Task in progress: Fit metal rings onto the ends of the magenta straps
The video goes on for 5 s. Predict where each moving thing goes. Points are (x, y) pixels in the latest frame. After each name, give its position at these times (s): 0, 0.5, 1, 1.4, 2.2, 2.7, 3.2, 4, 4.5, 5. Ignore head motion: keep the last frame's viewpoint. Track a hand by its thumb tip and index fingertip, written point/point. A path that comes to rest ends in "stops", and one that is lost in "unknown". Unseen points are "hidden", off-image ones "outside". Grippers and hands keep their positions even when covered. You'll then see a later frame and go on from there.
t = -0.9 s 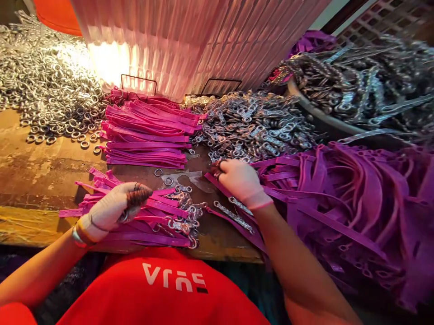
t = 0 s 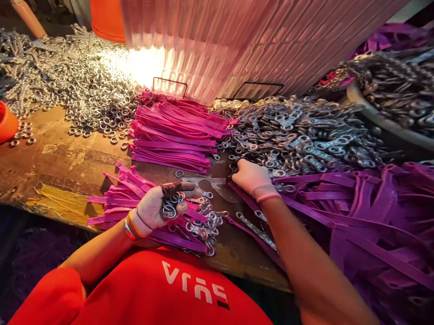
left hand: (182, 189)/(195, 186) (189, 187)/(188, 187) (120, 150)/(120, 151) (160, 171)/(162, 173) unknown
right hand: (238, 174)/(238, 170) (235, 175)/(234, 173) (236, 177)/(234, 176) (210, 178)/(207, 176) (176, 200)/(168, 197) (194, 204)/(174, 188) (194, 193)/(191, 184) (192, 212)/(200, 219) (212, 183)/(204, 181) (215, 203)/(202, 186)

